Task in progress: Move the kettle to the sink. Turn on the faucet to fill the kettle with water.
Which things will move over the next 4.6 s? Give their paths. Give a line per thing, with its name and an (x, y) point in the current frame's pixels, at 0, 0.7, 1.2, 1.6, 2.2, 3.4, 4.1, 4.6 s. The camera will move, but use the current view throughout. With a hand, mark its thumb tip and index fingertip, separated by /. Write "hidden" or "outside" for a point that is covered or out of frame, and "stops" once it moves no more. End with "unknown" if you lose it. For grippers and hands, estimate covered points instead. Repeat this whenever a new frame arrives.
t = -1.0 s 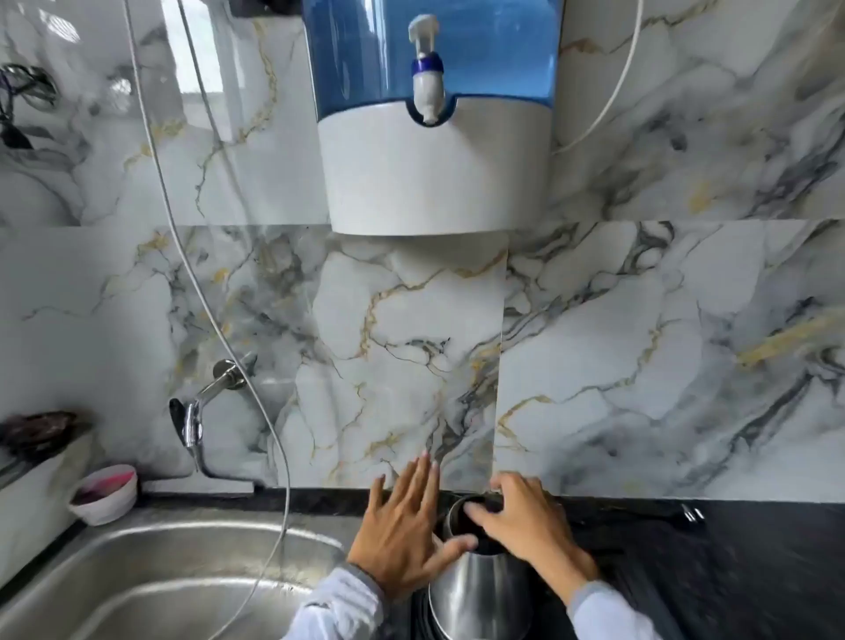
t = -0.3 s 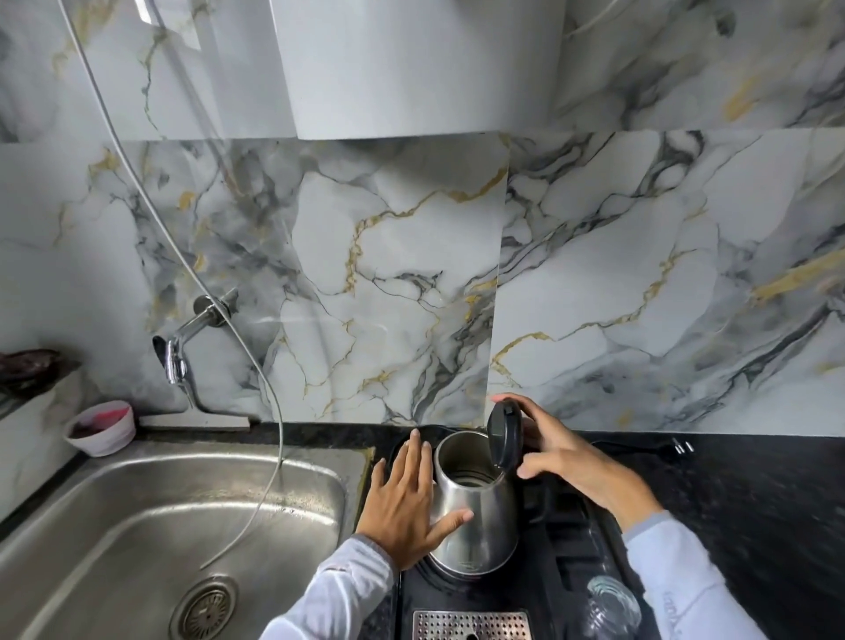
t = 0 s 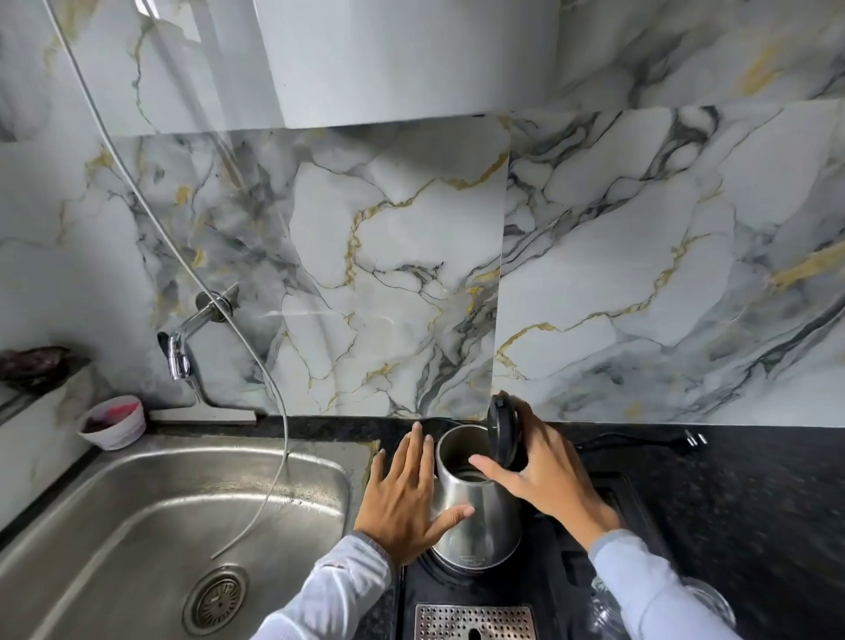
stainless steel electric kettle: (475, 504) (442, 489) (255, 476) (203, 477) (197, 455) (192, 445) stops
black hinged kettle lid: (503, 431) (465, 409) (285, 403) (227, 410) (220, 392) (213, 383) stops
left hand: (471, 506)/(424, 455) (428, 495)/(383, 433) (225, 478)/(214, 427) (150, 380)/(151, 364) (190, 359)/(179, 365) (168, 441)/(162, 401) (167, 439)/(163, 401) (153, 424)/(161, 386)
right hand: (471, 462)/(496, 409) (439, 429)/(480, 429) (256, 422)/(293, 428) (199, 425)/(237, 426) (191, 404)/(231, 407) (182, 395)/(223, 399) stops

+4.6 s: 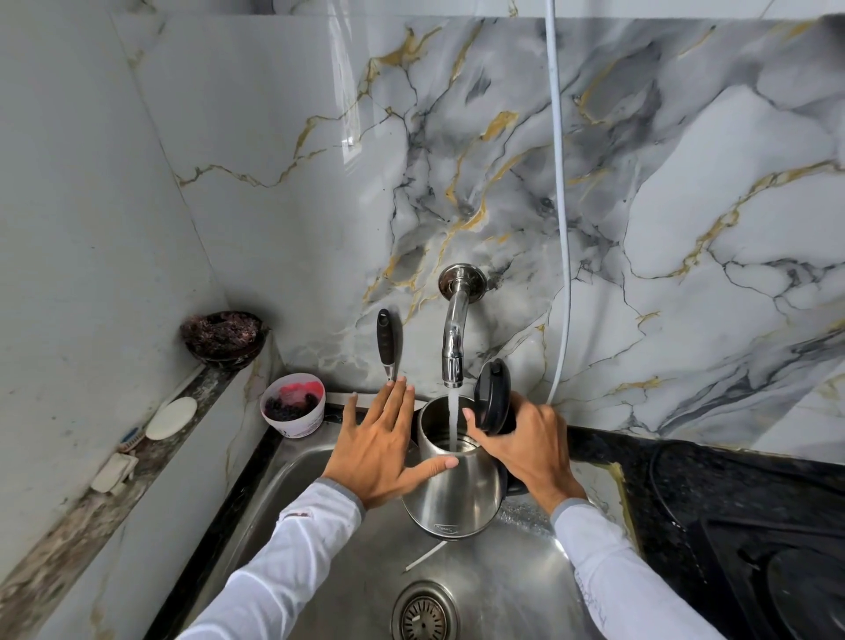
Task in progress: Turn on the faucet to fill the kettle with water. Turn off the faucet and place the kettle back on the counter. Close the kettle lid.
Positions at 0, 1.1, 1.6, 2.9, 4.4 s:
stainless steel electric kettle: (456, 472) (455, 475) (479, 529) outside outside
black hinged kettle lid: (492, 396) (493, 400) (531, 428) outside outside
left hand: (454, 455)/(408, 387) (474, 354)/(439, 365) (459, 429)/(466, 424) outside outside
right hand: (465, 413)/(497, 416) (466, 417)/(499, 420) (495, 453)/(535, 459) outside outside

